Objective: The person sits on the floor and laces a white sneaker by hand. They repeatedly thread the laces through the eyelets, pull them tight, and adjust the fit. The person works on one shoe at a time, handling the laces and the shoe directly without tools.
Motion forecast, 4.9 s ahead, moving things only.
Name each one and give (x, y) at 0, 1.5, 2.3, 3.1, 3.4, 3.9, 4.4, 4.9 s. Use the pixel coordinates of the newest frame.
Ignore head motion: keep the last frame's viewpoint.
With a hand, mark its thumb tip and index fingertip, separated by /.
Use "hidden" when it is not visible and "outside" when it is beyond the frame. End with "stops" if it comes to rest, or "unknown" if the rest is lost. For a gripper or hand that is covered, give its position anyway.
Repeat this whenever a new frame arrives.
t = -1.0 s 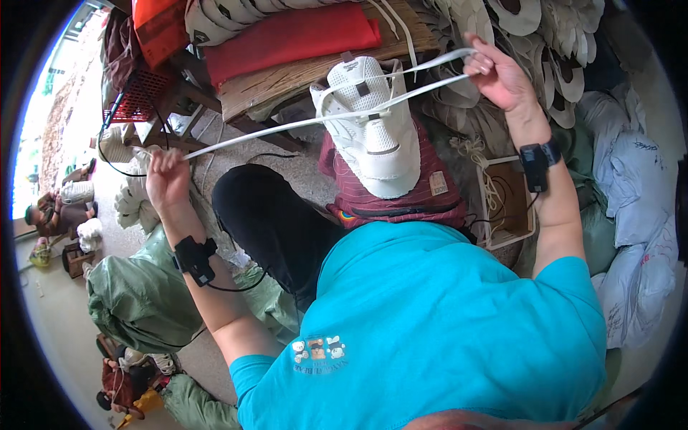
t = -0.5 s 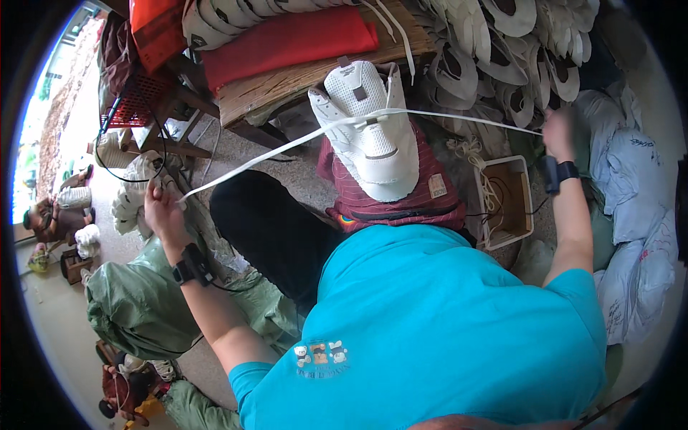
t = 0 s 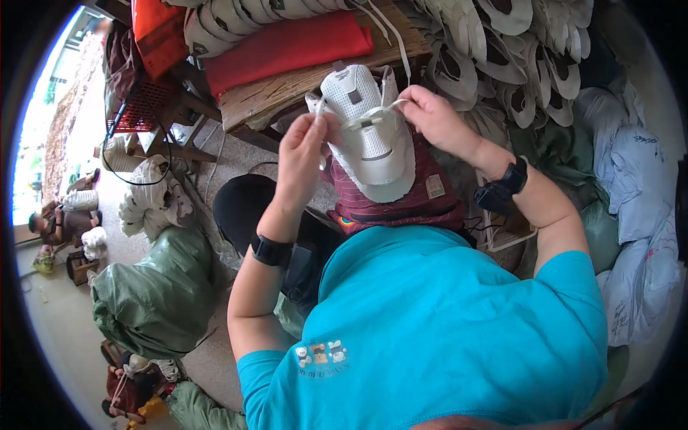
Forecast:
white shoelace: (365, 116) (365, 119) (369, 117) (354, 128) (357, 119) (361, 108) (368, 106) (368, 110)
left hand: (318, 117)/(334, 118) (340, 127)/(341, 140) (341, 122)/(335, 126) (301, 70)/(317, 71) (356, 105)/(370, 94) (157, 139)/(161, 131) (351, 121)/(352, 102) (357, 140)/(345, 130)
right hand: (402, 101)/(398, 104) (396, 112)/(386, 93) (381, 106)/(389, 100) (328, 84)/(326, 98) (310, 66)/(304, 79) outside (389, 86)/(375, 71) (378, 89)/(377, 81)

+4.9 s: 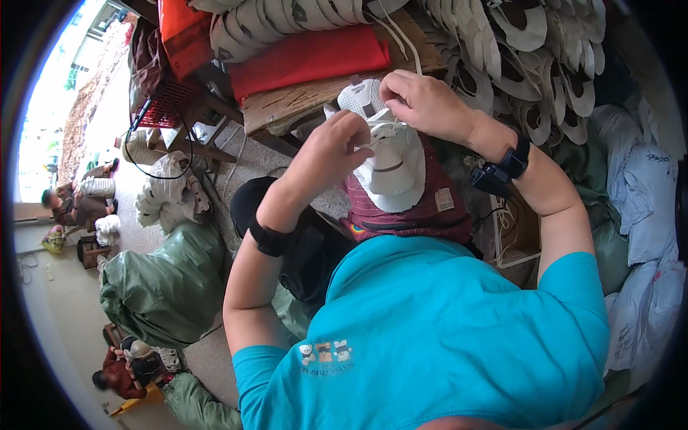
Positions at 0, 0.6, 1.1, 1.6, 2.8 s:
left hand: (370, 149)/(358, 139) (367, 128)/(355, 135) (360, 139)/(350, 148) (354, 128)/(348, 129) (299, 122)/(296, 134)
right hand: (392, 102)/(391, 94) (383, 97)/(384, 97) (453, 62)/(446, 57) (411, 129)/(406, 119) (402, 116)/(405, 110)

